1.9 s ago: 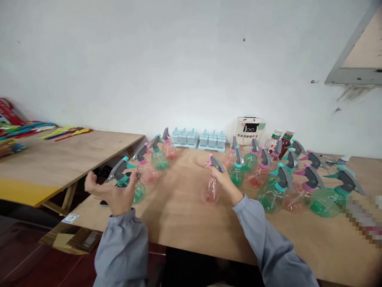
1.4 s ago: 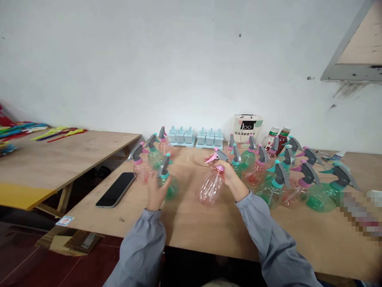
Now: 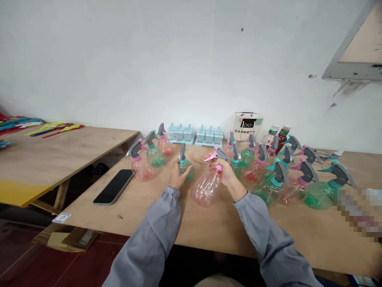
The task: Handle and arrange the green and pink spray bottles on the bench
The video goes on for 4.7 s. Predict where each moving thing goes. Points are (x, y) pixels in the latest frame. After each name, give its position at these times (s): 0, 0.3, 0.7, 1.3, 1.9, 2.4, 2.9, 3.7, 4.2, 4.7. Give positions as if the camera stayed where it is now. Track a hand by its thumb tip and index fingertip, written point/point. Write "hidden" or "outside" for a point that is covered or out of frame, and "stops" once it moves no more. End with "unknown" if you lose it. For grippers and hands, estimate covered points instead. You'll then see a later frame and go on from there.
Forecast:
pink spray bottle: (208, 182) (210, 184) (213, 181) (242, 188) (239, 184) stops
green spray bottle: (184, 165) (184, 165) (184, 165) (185, 165) (185, 166) (195, 170) (193, 175) (196, 181) stops
pink spray bottle: (141, 165) (141, 165) (141, 165) (141, 165) (141, 165) (141, 165) (140, 162) (174, 167) stops
left hand: (190, 166)/(183, 158) (190, 166)/(183, 157) (190, 166)/(183, 159) (192, 168)/(183, 157) (187, 166)/(183, 158) (201, 178)/(194, 167) (147, 159)/(120, 161) (181, 167)/(166, 159) (181, 167)/(172, 162) (181, 167)/(172, 161)
right hand: (214, 163)/(211, 158) (214, 164)/(212, 160) (216, 164)/(214, 162) (241, 169)/(242, 164) (240, 185)/(254, 173) (189, 163)/(193, 151) (194, 160)/(192, 154) (203, 159)/(201, 155) (203, 158)/(201, 155) (207, 157)/(204, 153)

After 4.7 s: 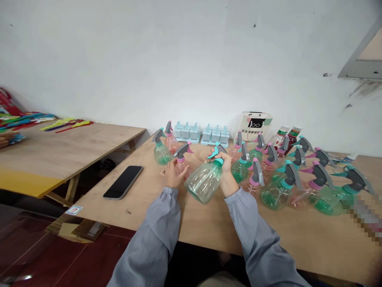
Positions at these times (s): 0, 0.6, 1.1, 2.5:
green spray bottle: (206, 178) (209, 171) (211, 164) (216, 148)
pink spray bottle: (181, 166) (181, 166) (182, 166) (195, 168)
left hand: (187, 166)/(178, 160) (187, 166)/(178, 160) (187, 166)/(178, 160) (198, 179)/(190, 164)
right hand: (215, 157)/(213, 153) (210, 154)/(209, 150) (204, 163)/(212, 157) (191, 162)/(202, 148)

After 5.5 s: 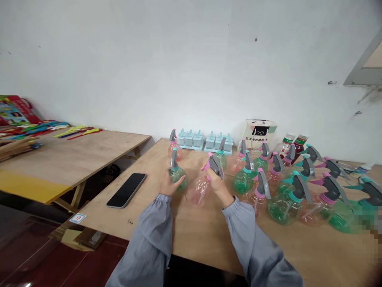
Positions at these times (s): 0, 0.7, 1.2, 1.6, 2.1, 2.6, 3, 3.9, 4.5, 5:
pink spray bottle: (201, 185) (220, 172) (219, 162) stops
green spray bottle: (177, 174) (177, 174) (183, 178) (195, 186) (197, 188) (199, 193) (201, 196) (200, 195) (198, 197) (209, 200)
pink spray bottle: (175, 148) (175, 148) (175, 148) (175, 148) (174, 158) (173, 168) (172, 178) stops
left hand: (184, 176)/(175, 169) (184, 177)/(175, 168) (188, 181)/(183, 171) (193, 194)/(190, 180) unknown
right hand: (206, 169)/(204, 169) (217, 159)/(233, 149) (188, 177)/(197, 160) (188, 177)/(196, 158) (192, 178)/(191, 168) (202, 165)/(198, 160) (210, 169)/(208, 164) (207, 170)/(206, 165) (203, 171)/(202, 172) unknown

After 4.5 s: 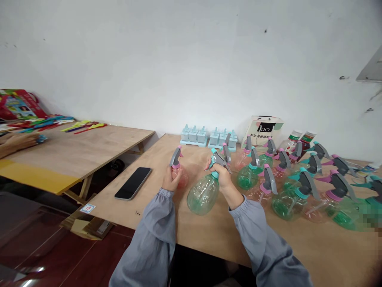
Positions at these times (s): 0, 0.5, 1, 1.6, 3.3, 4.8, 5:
green spray bottle: (205, 190) (215, 193) (224, 196) (224, 198) (222, 198) (220, 199) (219, 201)
pink spray bottle: (178, 172) (179, 172) (180, 172) (186, 170) (188, 184) (177, 144) (178, 143)
left hand: (182, 169)/(177, 165) (182, 169)/(177, 163) (180, 167)/(175, 152) (180, 156)/(184, 152) (185, 166)/(187, 164) (183, 148)/(174, 145) (184, 146)/(175, 143)

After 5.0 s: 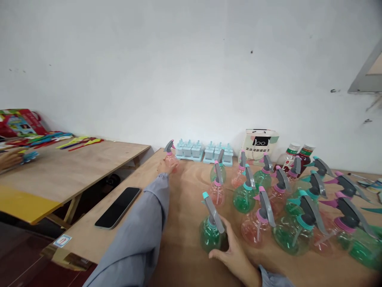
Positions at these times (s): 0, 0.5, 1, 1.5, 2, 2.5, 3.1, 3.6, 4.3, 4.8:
green spray bottle: (213, 229) (213, 233) (204, 259) outside outside outside outside outside (151, 199) (152, 191)
left hand: (177, 162)/(168, 159) (208, 224)/(201, 189) unknown
right hand: (208, 251)/(216, 216) (208, 250)/(218, 219) (205, 257)/(215, 219) (221, 236)/(218, 222) (220, 233)/(218, 227) (220, 231)/(219, 227) (220, 232)/(218, 230) (221, 233)/(218, 231) (221, 234)/(218, 234) (221, 236)/(218, 238)

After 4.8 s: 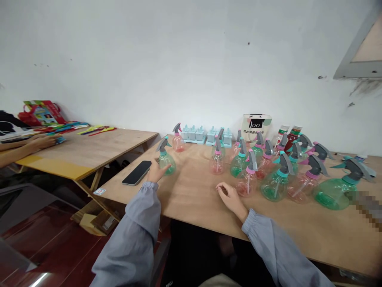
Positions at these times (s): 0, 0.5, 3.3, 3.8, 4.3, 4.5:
pink spray bottle: (217, 160) (217, 160) (200, 178) (196, 178) (164, 168) (153, 165)
green spray bottle: (165, 159) hidden (168, 149) stops

